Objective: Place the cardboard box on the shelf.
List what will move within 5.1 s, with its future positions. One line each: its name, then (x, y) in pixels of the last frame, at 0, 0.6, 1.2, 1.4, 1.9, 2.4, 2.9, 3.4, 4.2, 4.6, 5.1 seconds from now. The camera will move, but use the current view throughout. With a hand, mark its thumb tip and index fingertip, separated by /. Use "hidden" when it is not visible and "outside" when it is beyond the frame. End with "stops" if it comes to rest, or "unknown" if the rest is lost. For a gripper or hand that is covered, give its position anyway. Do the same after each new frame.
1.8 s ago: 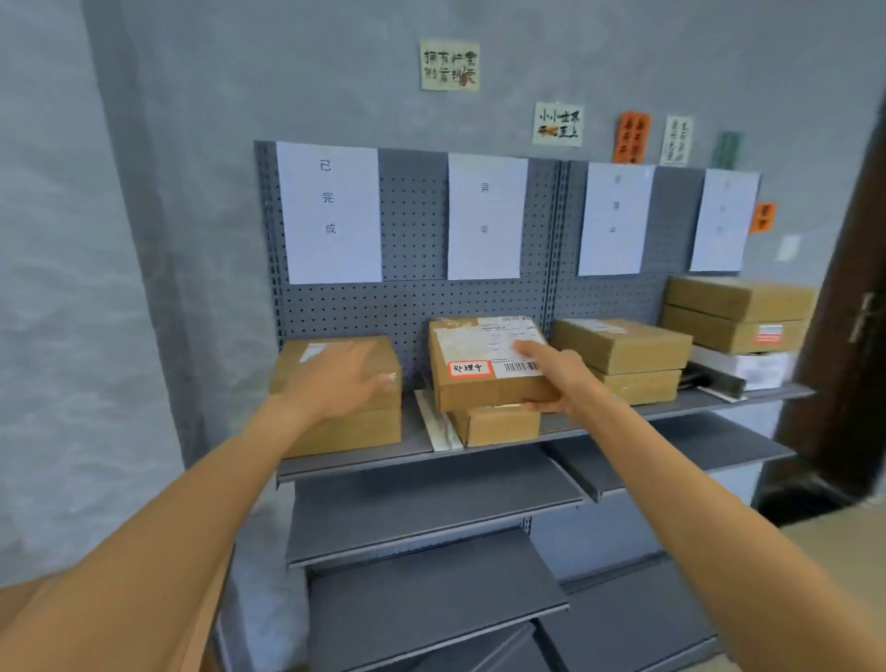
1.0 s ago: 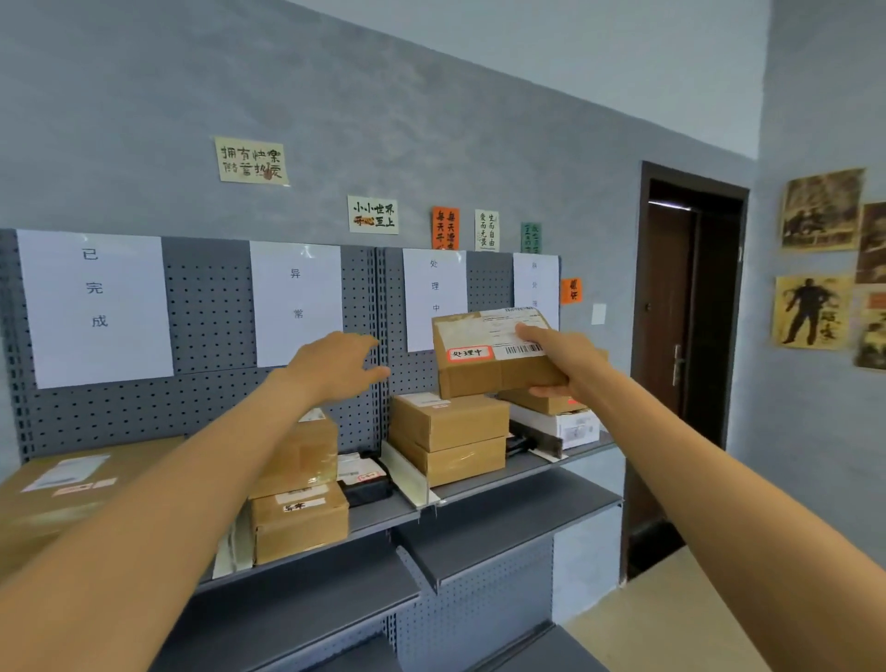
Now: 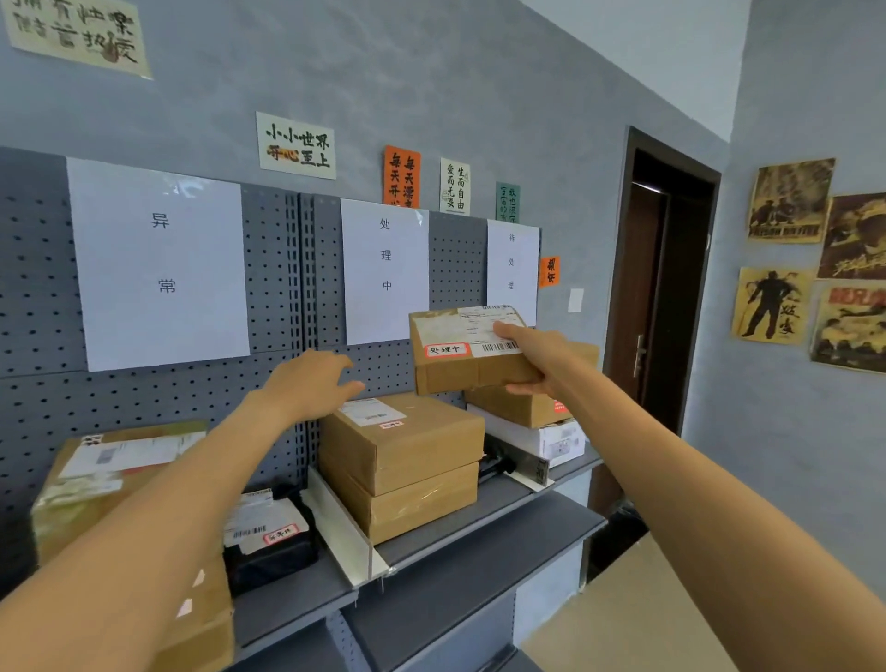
small flat cardboard box with red-bordered sticker: (471, 349) (430, 364) (436, 374) (432, 373) (429, 377) (431, 377) (446, 377) (446, 377) hidden hidden hidden
left hand: (362, 380)/(351, 358) (355, 395)/(341, 396) (373, 410)/(363, 413) (380, 414)/(360, 414) (377, 415)/(359, 415) (378, 415)/(359, 413) (382, 413)/(360, 411) (318, 419)/(296, 405) unknown
right hand: (488, 329)/(503, 342) (425, 360)/(435, 372) (418, 375)/(430, 383) (416, 375)/(423, 385) (412, 375)/(423, 386) (412, 374)/(424, 387) (420, 365)/(426, 370) (379, 380)/(379, 365) outside unknown

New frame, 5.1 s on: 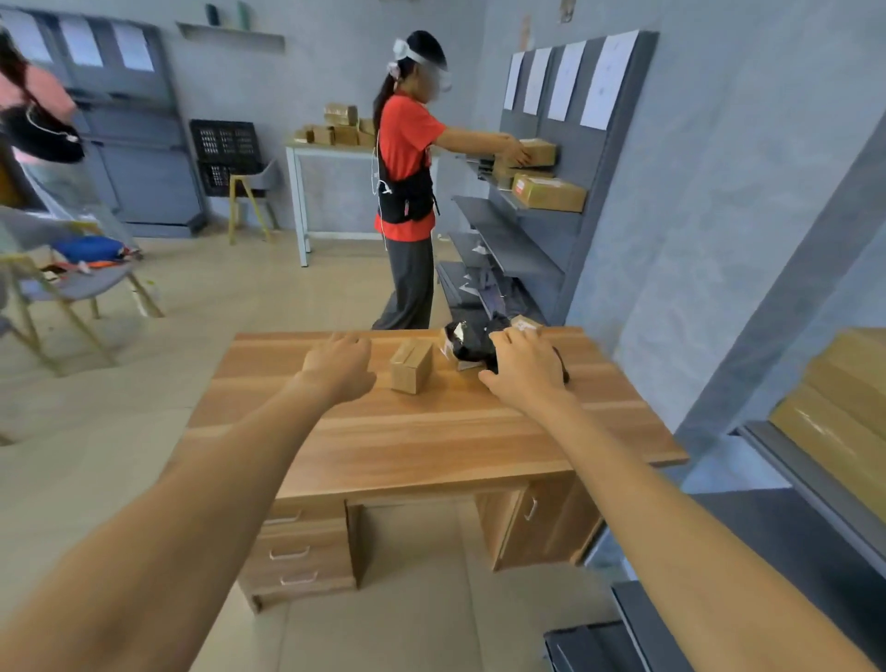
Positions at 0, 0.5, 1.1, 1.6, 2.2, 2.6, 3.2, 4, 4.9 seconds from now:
small cardboard box with black handwritten sticker: (411, 366) (411, 366) (411, 366) (411, 366) (417, 363) (416, 349) (412, 301) (395, 308) (422, 306)
left hand: (370, 369)/(364, 345) (380, 364)/(371, 346) (351, 361)/(349, 349) (349, 368)/(349, 357) (356, 372)/(355, 361) (361, 347)/(359, 336) (390, 274)/(393, 291) (376, 285)/(380, 290) (373, 287)/(373, 278)
right hand: (483, 365)/(494, 338) (459, 360)/(467, 340) (407, 368)/(417, 349) (386, 358)/(407, 345) (394, 364)/(426, 351) (410, 337)/(430, 330) (413, 289)/(424, 296) (410, 282)/(413, 292) (430, 284)/(439, 289)

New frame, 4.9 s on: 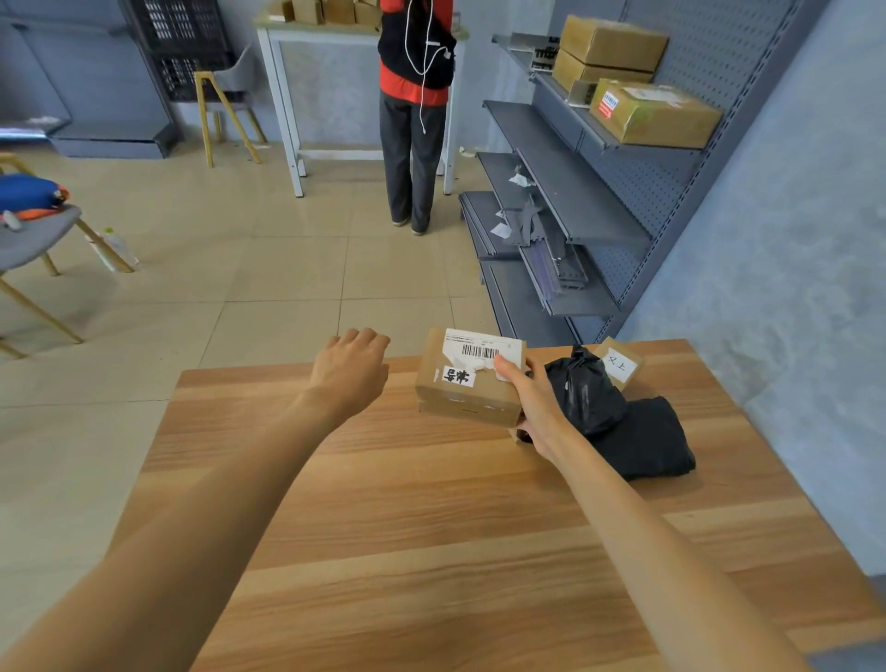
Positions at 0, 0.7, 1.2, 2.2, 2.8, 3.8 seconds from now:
small cardboard box with black handwritten sticker: (471, 377) (564, 391) (736, 569) hidden hidden hidden
left hand: (385, 358)/(384, 332) (468, 364)/(479, 326) (592, 455)/(626, 414) unknown
right hand: (493, 358)/(504, 353) (596, 381)/(607, 371) (811, 589)/(831, 578) unknown

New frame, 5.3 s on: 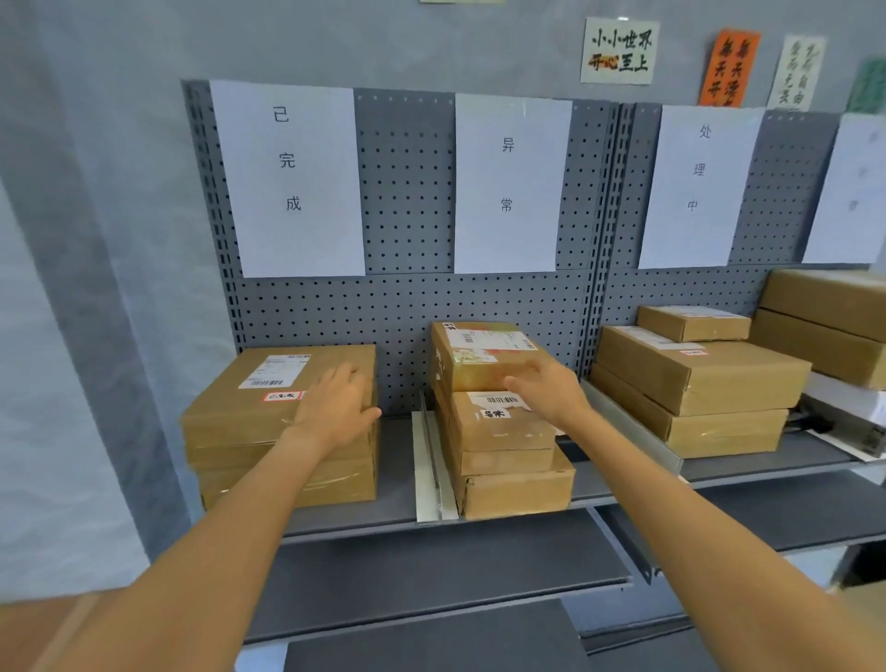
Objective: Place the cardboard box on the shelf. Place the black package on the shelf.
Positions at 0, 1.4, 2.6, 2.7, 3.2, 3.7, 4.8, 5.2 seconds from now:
left hand: (380, 406)/(367, 376) outside outside outside outside outside outside outside
right hand: (505, 376)/(520, 362) outside outside outside outside outside outside outside

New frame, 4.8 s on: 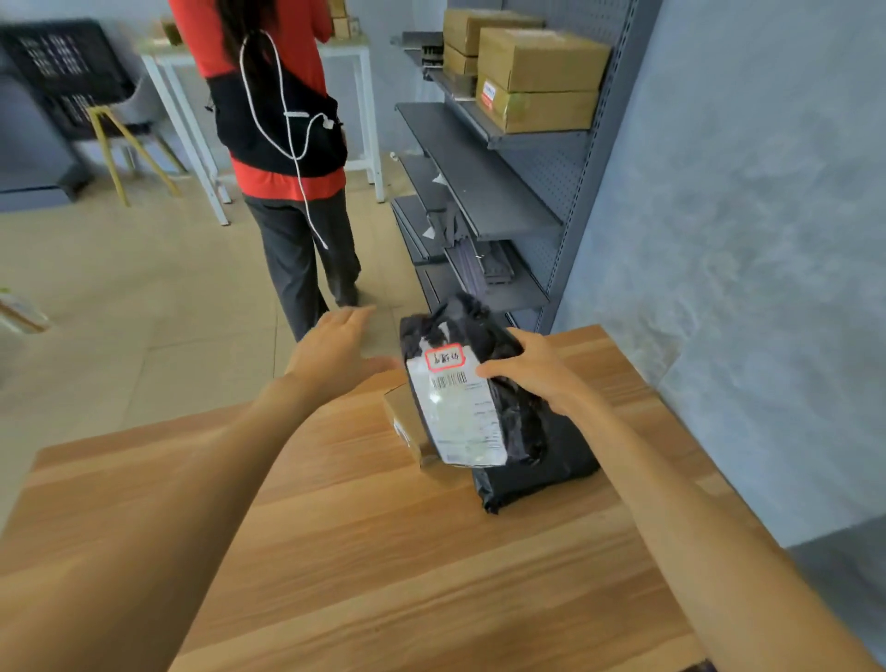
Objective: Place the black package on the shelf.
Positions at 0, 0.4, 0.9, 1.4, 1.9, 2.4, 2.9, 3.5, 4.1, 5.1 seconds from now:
crumpled black plastic package with white label: (471, 385) (473, 413) (464, 341) (501, 302) (479, 339) (509, 375) (523, 550) hidden hidden hidden
left hand: (396, 360)/(372, 307) (449, 400)/(456, 354) (418, 346)/(408, 336) (452, 332)/(454, 336) (453, 310)/(442, 300) (477, 316)/(477, 320) (458, 428)/(463, 383) outside/(873, 590) unknown
right hand: (474, 372)/(480, 351) (469, 405)/(458, 350) (510, 336)/(546, 284) (519, 296)/(519, 290) (497, 318)/(501, 304) (536, 345)/(535, 339) (587, 486)/(591, 476) unknown

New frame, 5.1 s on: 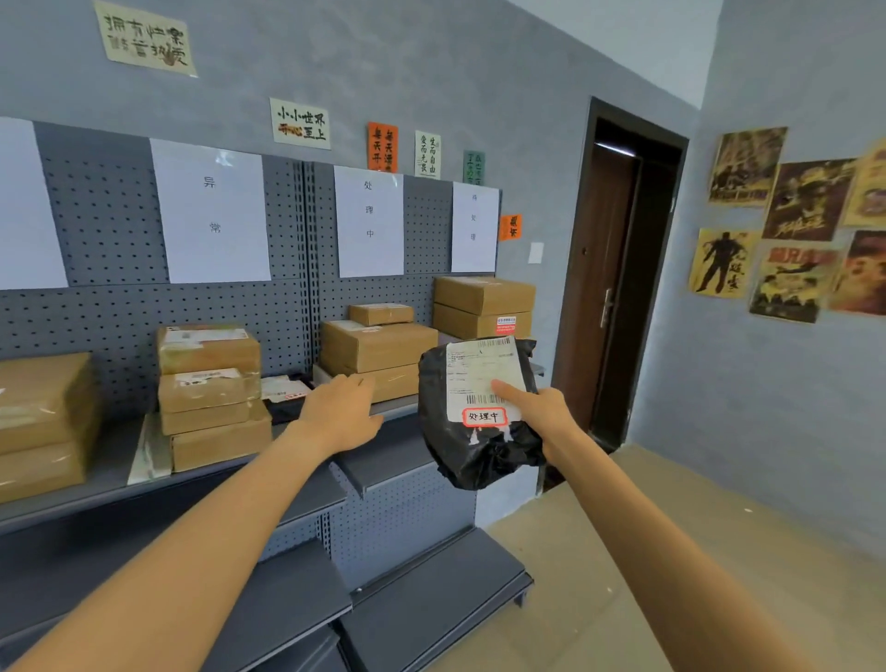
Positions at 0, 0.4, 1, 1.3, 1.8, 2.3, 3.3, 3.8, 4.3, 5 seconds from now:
crumpled black plastic package with white label: (480, 412) (464, 373) (483, 359) (475, 344) (454, 339) (440, 345) (437, 357) (442, 354) stops
left hand: (383, 411)/(371, 385) (386, 366)/(378, 352) (416, 348)/(409, 338) (425, 332)/(415, 324) (426, 323)/(414, 319) (423, 325)/(413, 324) (422, 327)/(413, 326) (421, 326)/(412, 325) (413, 319)/(395, 320) (308, 391)/(288, 384)
right hand: (491, 386)/(494, 391) (471, 359)/(476, 361) (489, 348)/(490, 349) (480, 334)/(480, 335) (457, 328)/(455, 331) (441, 334)/(441, 341) (431, 348)/(438, 352) (438, 340)/(439, 340) (438, 314)/(438, 308) (360, 366)/(349, 347)

